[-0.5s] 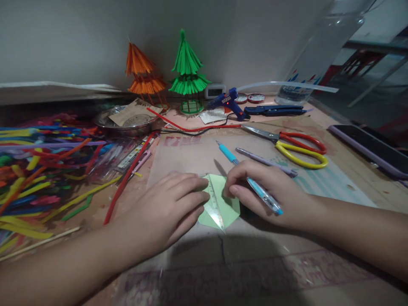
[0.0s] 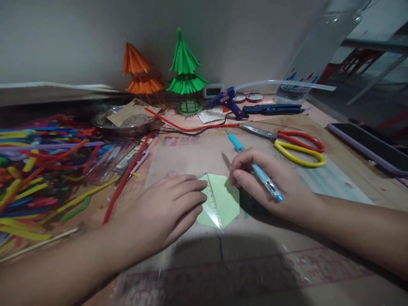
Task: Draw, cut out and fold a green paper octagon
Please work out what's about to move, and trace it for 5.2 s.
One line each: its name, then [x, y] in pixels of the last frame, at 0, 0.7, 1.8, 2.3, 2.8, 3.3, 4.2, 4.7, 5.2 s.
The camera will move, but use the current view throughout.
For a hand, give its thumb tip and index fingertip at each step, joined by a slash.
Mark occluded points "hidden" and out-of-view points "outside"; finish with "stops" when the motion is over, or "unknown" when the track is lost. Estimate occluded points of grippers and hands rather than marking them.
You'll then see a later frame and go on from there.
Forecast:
light blue mechanical pencil: [254, 167] [251, 166] [247, 166] stops

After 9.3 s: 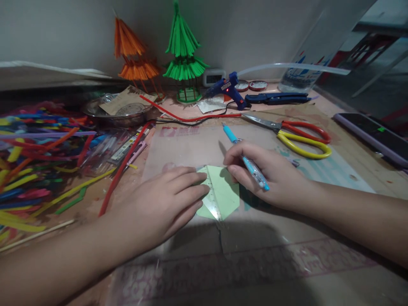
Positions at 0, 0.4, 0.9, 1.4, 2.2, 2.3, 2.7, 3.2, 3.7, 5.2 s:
light blue mechanical pencil: [245, 157] [245, 157] [262, 165] [284, 166] [268, 177] [267, 176] [270, 169] [268, 171] [261, 163] [258, 165]
right hand: [233, 171]/[229, 169] [233, 168]/[229, 168] [240, 168]/[226, 166] [233, 162]/[233, 159] [224, 173]/[218, 167] [223, 176]/[218, 171] [225, 173]/[224, 174] [223, 176]/[223, 177] [220, 169]/[222, 170] [218, 170]/[221, 171]

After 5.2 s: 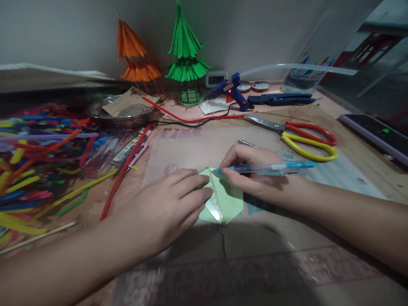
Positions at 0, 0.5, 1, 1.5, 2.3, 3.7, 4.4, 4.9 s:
light blue mechanical pencil: [262, 168] [261, 166] [264, 167] [260, 165] [259, 164] [230, 176] [234, 178] [239, 194]
clear triangle ruler: [212, 201] [211, 201] [210, 202] [210, 203] [210, 203] [218, 224] [219, 224] [208, 204]
left hand: [202, 205]/[212, 196] [201, 205]/[212, 196] [200, 207]/[207, 199] [201, 205]/[206, 198] [202, 204]/[207, 197] [209, 227]/[215, 205] [213, 230]/[218, 207] [203, 210]/[207, 189]
right hand: [221, 172]/[223, 174] [221, 171]/[224, 173] [223, 172]/[225, 171] [220, 171]/[225, 172] [220, 171]/[225, 172] [220, 180]/[215, 172] [238, 181]/[222, 185] [232, 191]/[226, 194]

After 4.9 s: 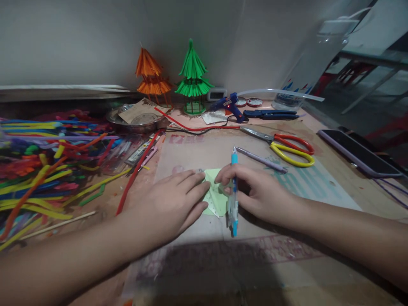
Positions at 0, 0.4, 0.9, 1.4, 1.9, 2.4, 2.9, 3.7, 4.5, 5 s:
light blue mechanical pencil: [235, 190] [254, 196] [261, 186] [260, 187] [259, 187] [258, 187] stops
left hand: [205, 203]/[208, 187] [206, 203]/[209, 190] [206, 200]/[210, 190] [206, 200]/[209, 190] [206, 200]/[206, 193] [205, 200]/[205, 197] [207, 201]/[206, 196] [205, 203]/[210, 194] stops
right hand: [229, 188]/[224, 189] [224, 183]/[231, 187] [225, 173]/[227, 180] [224, 174]/[227, 181] [224, 176]/[227, 181] stops

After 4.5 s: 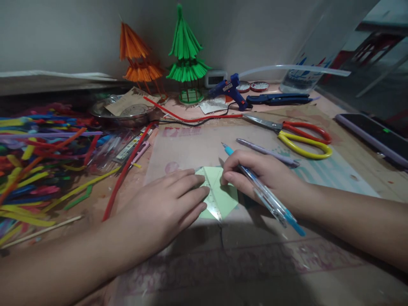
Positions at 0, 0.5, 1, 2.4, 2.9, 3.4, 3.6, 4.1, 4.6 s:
light blue mechanical pencil: [261, 188] [262, 187] [263, 191] hidden hidden [256, 179] [250, 181] [246, 182] [244, 182]

